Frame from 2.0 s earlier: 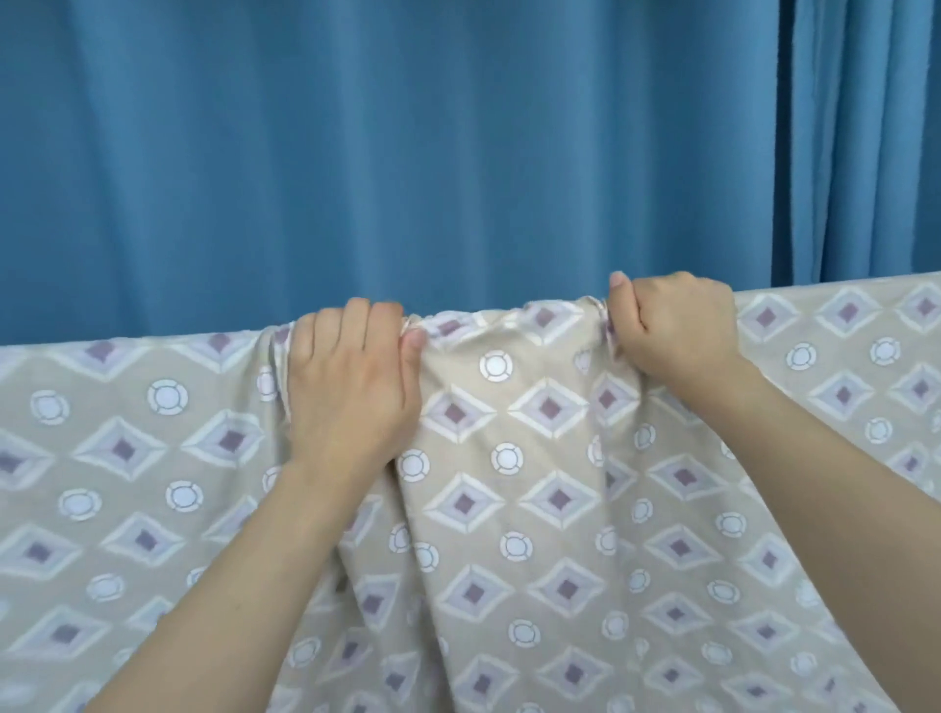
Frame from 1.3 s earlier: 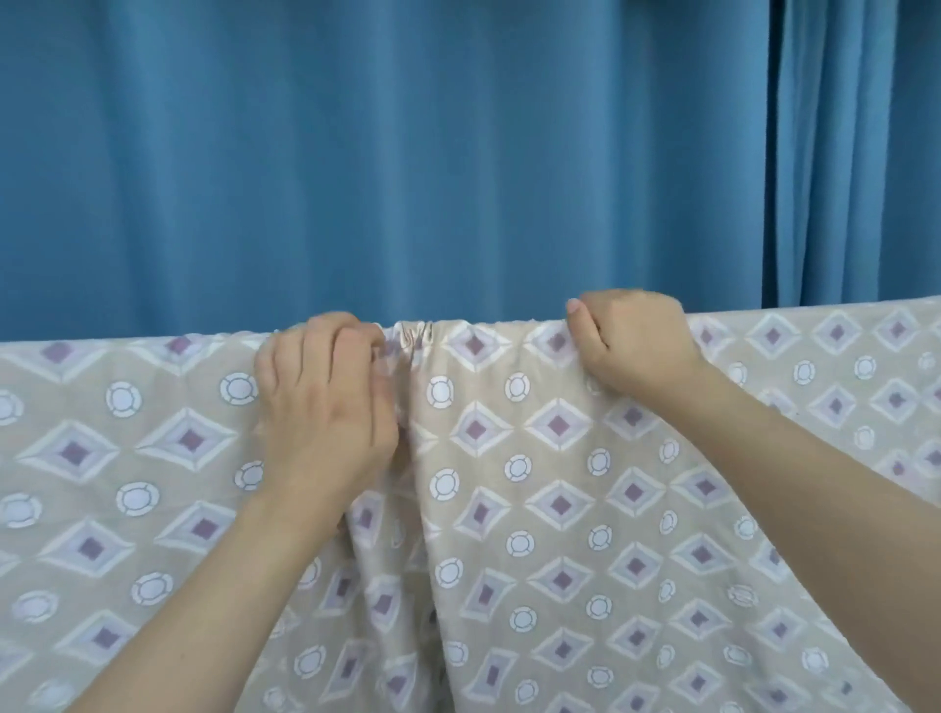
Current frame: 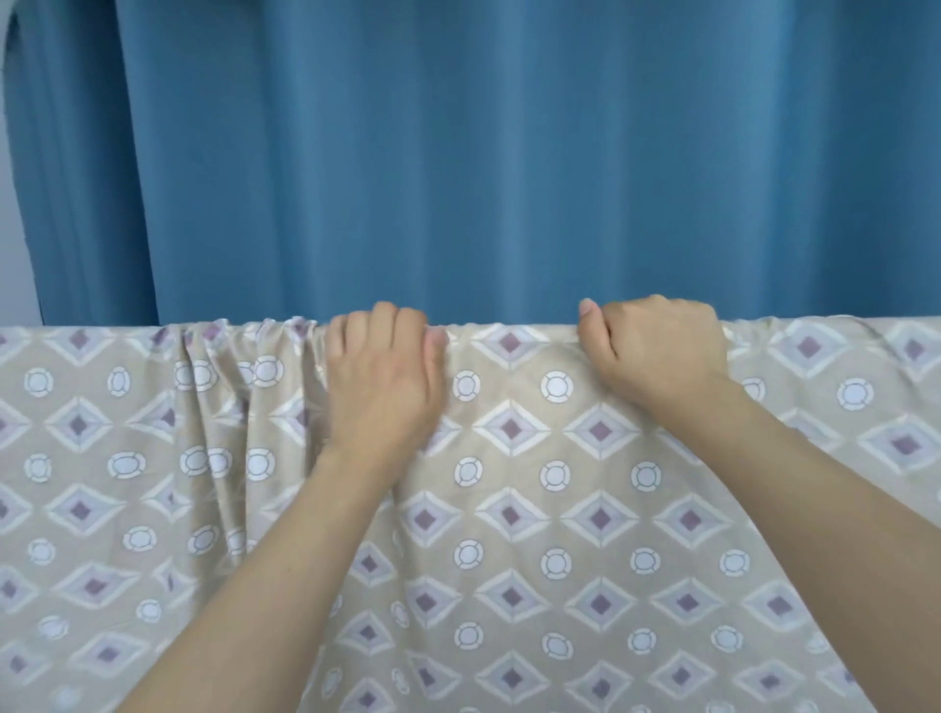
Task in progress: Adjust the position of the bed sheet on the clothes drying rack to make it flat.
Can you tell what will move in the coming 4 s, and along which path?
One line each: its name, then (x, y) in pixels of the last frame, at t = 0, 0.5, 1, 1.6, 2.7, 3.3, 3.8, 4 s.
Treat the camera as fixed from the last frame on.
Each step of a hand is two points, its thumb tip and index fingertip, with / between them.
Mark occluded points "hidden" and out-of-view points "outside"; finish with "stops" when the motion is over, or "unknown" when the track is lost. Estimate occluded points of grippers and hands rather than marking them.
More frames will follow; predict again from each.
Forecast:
beige patterned bed sheet: (507, 515) (370, 514) (237, 493) (152, 487) (35, 472) outside outside (19, 604)
left hand: (421, 326)/(408, 337) (188, 333)/(191, 306) (35, 318)/(52, 308) (57, 324)/(72, 306) outside outside outside outside
right hand: (597, 295)/(639, 349) (375, 303)/(420, 339) (329, 293)/(381, 349) (185, 301)/(226, 345) (32, 286)/(75, 340) outside outside outside

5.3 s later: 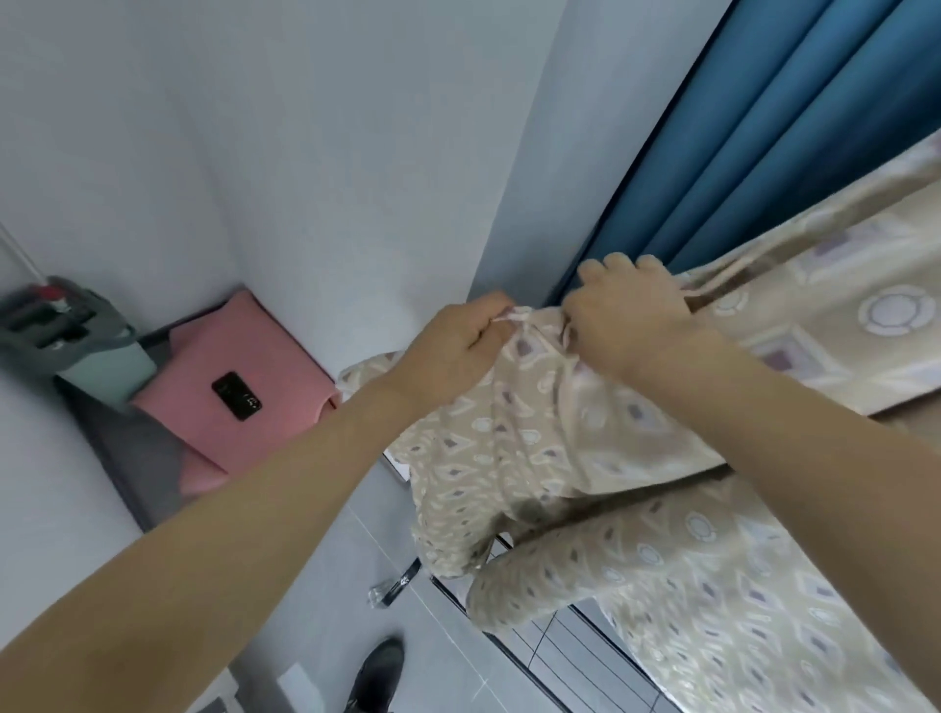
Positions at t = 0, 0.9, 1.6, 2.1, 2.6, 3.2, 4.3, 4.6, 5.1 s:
beige patterned bed sheet: (691, 463) (667, 444) (684, 449) (681, 474) (697, 477) (845, 549) outside outside outside
left hand: (516, 318)/(513, 332) (366, 229)/(388, 204) (403, 393)/(402, 378) (399, 439)/(402, 425) (439, 370)/(430, 357) (809, 215)/(822, 225) unknown
right hand: (579, 310)/(579, 303) (615, 252)/(603, 241) (579, 241)/(582, 231) (603, 337)/(603, 359) (619, 302)/(592, 284) outside unknown

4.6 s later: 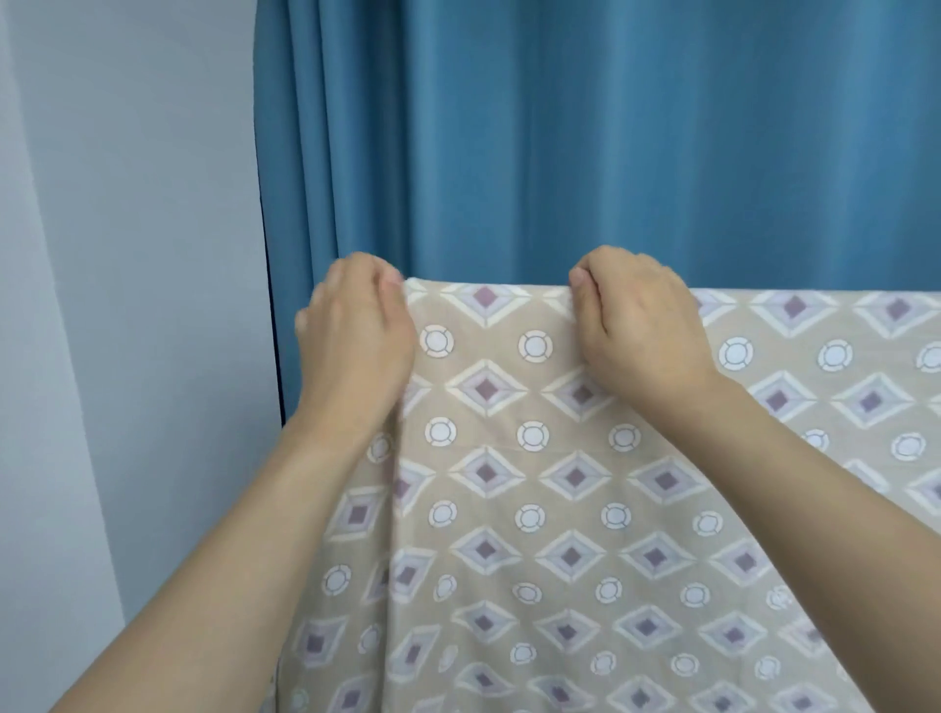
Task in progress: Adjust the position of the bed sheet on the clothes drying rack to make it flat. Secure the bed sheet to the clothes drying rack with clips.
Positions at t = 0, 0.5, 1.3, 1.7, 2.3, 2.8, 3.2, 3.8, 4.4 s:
beige patterned bed sheet: (595, 500) (626, 508) (901, 500) stops
left hand: (380, 276)/(396, 284) (561, 264)/(524, 309) (909, 262)/(826, 274) outside outside outside outside outside outside
right hand: (585, 266)/(590, 289) (645, 252)/(680, 322) outside outside outside outside unknown

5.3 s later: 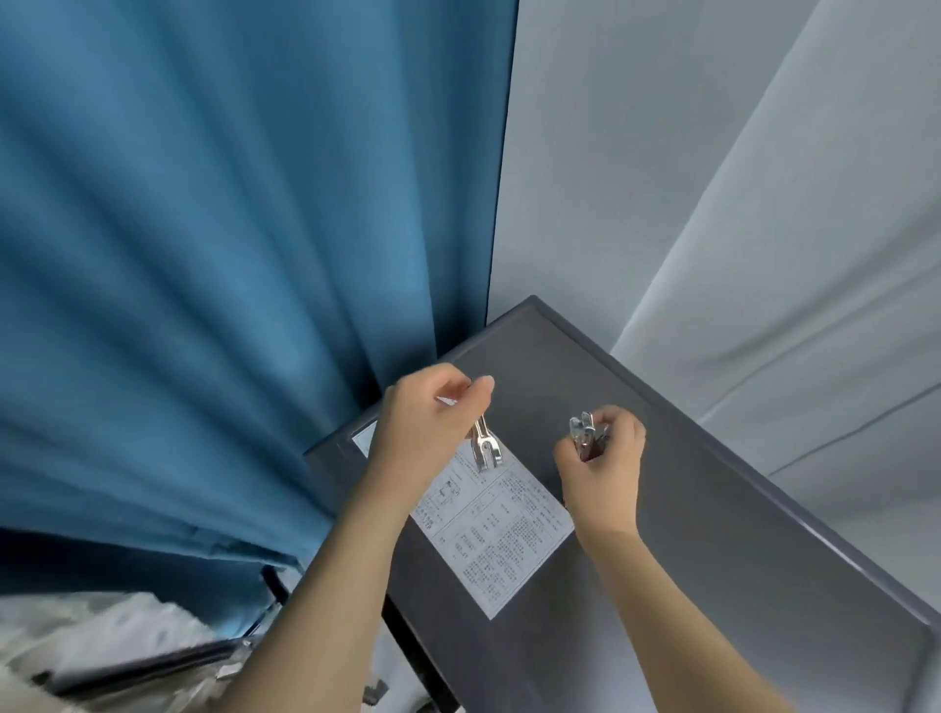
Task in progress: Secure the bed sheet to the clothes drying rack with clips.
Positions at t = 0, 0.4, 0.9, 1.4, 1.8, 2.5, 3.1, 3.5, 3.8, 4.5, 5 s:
metal clothes clip: (484, 442) (358, 602) hidden hidden hidden hidden hidden hidden hidden hidden hidden
metal clothes clip: (581, 435) (520, 594) hidden hidden hidden hidden hidden hidden hidden hidden hidden
metal clothes clip: (595, 437) (546, 562) hidden hidden hidden hidden hidden hidden hidden hidden hidden
left hand: (488, 378)/(480, 409) (333, 376)/(358, 478) unknown
right hand: (564, 441)/(582, 421) (492, 501)/(489, 472) unknown

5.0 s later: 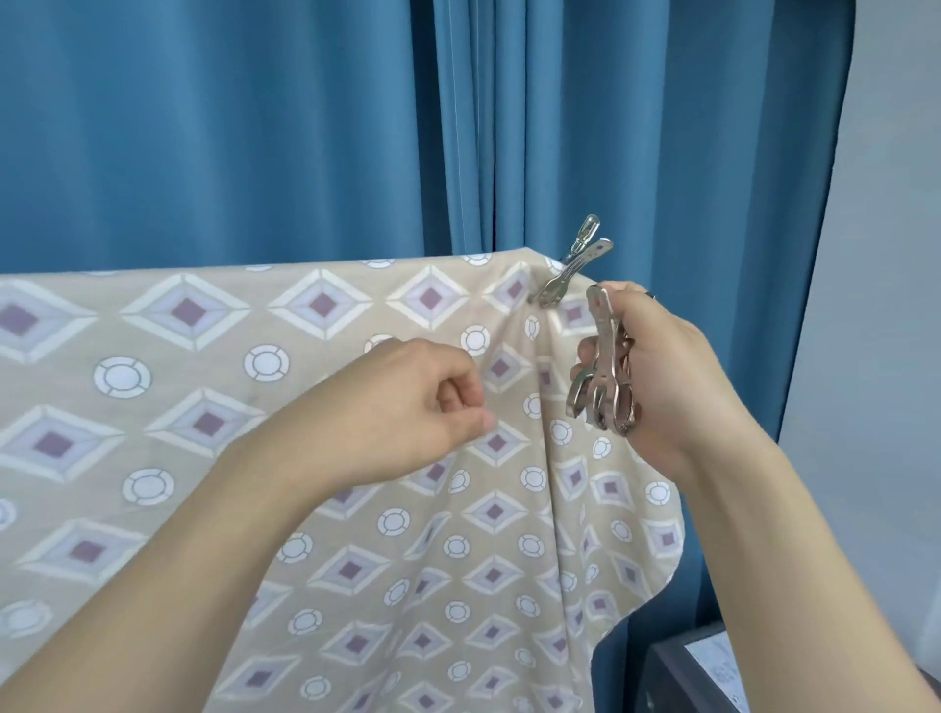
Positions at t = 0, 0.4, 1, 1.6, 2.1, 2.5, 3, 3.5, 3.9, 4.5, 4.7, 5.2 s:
metal clothes clip: (600, 365) (508, 405) (35, 542) outside outside hidden hidden hidden hidden hidden hidden hidden
metal clothes clip: (620, 382) (522, 421) (11, 584) outside outside hidden hidden hidden hidden hidden hidden hidden
left hand: (495, 415)/(480, 413) (391, 406)/(391, 403) outside outside unknown
right hand: (590, 299)/(584, 318) (504, 295)/(473, 343) outside outside unknown

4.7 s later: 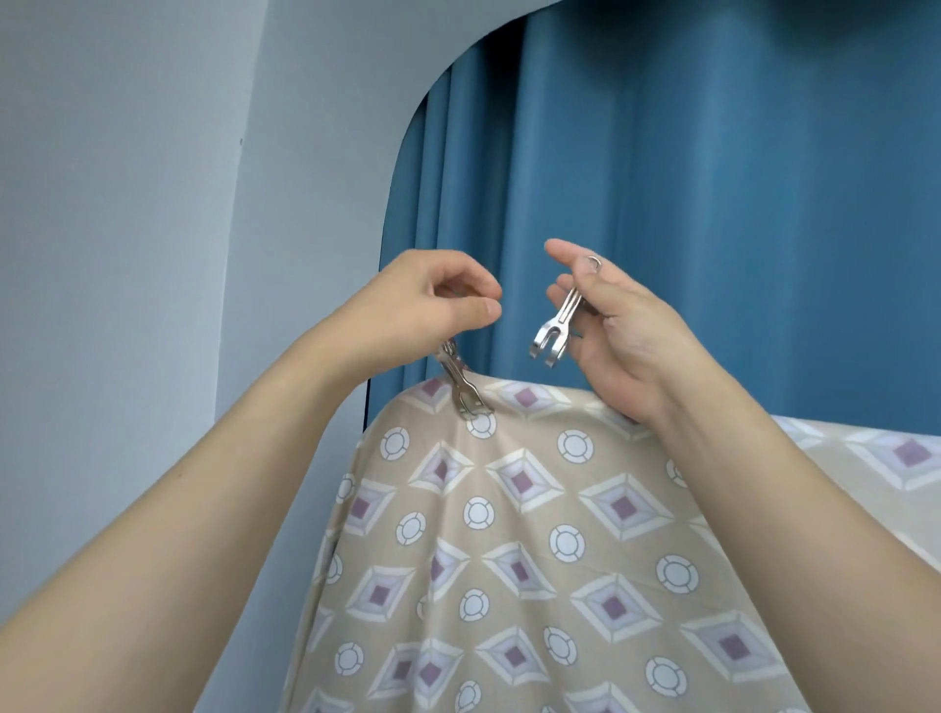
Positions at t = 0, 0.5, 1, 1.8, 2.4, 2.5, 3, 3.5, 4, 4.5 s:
beige patterned bed sheet: (573, 559) (573, 559) (573, 559) (573, 559) (573, 559) (573, 559) (573, 559) (439, 610) (437, 608) (447, 609)
metal clothes clip: (565, 316) (558, 304) (449, 232) (447, 287) (281, 379) (262, 401) (248, 475) (257, 526) (253, 548) (284, 555)
left hand: (501, 308)/(501, 299) (551, 329)/(541, 334) (458, 271)/(464, 279) (426, 221)/(447, 252) (230, 377)/(263, 362) (203, 397)/(239, 385) (207, 466)/(225, 468) (218, 508)/(238, 519) (217, 529)/(240, 537) (244, 529)/(270, 536)
right hand: (569, 263)/(543, 249) (566, 243)/(563, 225) (499, 279)/(496, 284) (480, 307)/(479, 320) (369, 377)/(359, 382) (368, 398)/(346, 396) (297, 459)/(282, 441) (313, 491)/(345, 493) (316, 461)/(323, 466) (348, 515)/(354, 512)

